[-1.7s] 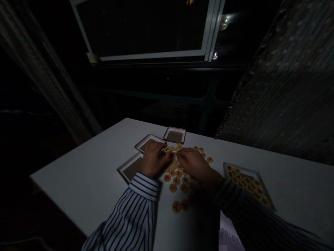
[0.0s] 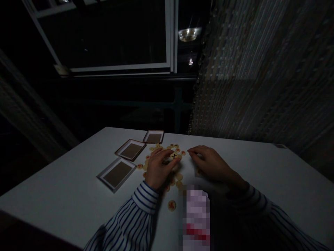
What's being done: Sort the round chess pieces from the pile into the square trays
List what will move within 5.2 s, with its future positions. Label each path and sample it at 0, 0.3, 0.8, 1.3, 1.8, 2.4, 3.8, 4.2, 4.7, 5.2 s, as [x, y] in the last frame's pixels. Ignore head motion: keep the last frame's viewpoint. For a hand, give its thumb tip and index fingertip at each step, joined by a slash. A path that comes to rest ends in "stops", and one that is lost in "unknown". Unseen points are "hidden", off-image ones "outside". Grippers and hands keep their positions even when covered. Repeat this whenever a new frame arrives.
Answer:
round wooden chess piece with black character: [173, 156] [183, 155] [196, 159] [197, 159] [198, 160] [212, 149] [211, 157] stops
left hand: [178, 159]/[173, 153] [189, 157]/[184, 153] [199, 158]/[196, 157] [196, 158]/[196, 156] [197, 160]/[197, 157] [200, 169]/[199, 163] [200, 174]/[201, 167] stops
right hand: [192, 153]/[187, 152] [200, 154]/[195, 153] [208, 157]/[202, 156] [202, 164]/[197, 158] [199, 165]/[197, 157] [213, 152]/[210, 146] [210, 159]/[210, 157] [210, 158]/[210, 158] [210, 158]/[212, 160] [210, 158]/[212, 160]

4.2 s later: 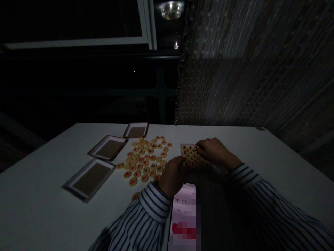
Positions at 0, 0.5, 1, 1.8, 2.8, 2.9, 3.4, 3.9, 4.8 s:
right hand: [197, 147]/[197, 147] [197, 148]/[200, 149] [197, 148]/[200, 149] [198, 149]/[200, 150] [198, 149]/[200, 151] [198, 149]/[200, 151] [198, 148]/[199, 150] [205, 145]/[206, 146] [204, 146]/[205, 148]

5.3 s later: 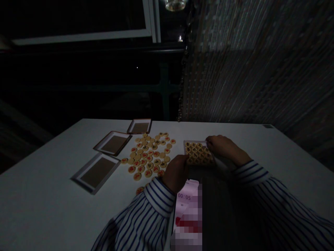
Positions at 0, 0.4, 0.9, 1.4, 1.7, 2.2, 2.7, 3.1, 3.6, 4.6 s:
round wooden chess piece with black character: hidden hidden hidden hidden hidden hidden hidden [152, 144] [152, 144] [146, 139]
left hand: [186, 164]/[190, 157] [187, 163]/[190, 156] [188, 160]/[189, 160] [163, 140]/[163, 140] [150, 142]/[149, 139] [153, 150]/[151, 142] [153, 150]/[151, 143] [153, 151]/[151, 144] [153, 151]/[151, 143] [144, 141]/[146, 137]
right hand: [208, 143]/[209, 144] [208, 138]/[208, 136] [205, 137]/[205, 136] [203, 138]/[201, 137] [199, 136]/[197, 136] [163, 136]/[162, 135] [156, 142]/[156, 142] [157, 143]/[157, 142] [157, 143]/[158, 142] [149, 144]/[146, 137]

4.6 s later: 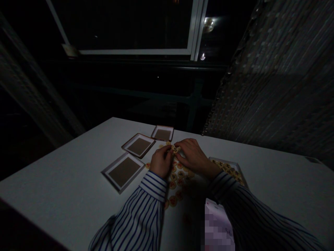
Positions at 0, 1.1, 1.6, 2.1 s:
round wooden chess piece with black character: [173, 149] [176, 148] [198, 155] [220, 160]
left hand: [172, 151]/[173, 147] [175, 147]/[175, 145] [195, 154]/[195, 150] [217, 159]/[216, 156]
right hand: [177, 155]/[174, 146] [180, 154]/[177, 146] [204, 157]/[196, 152] [228, 161]/[219, 158]

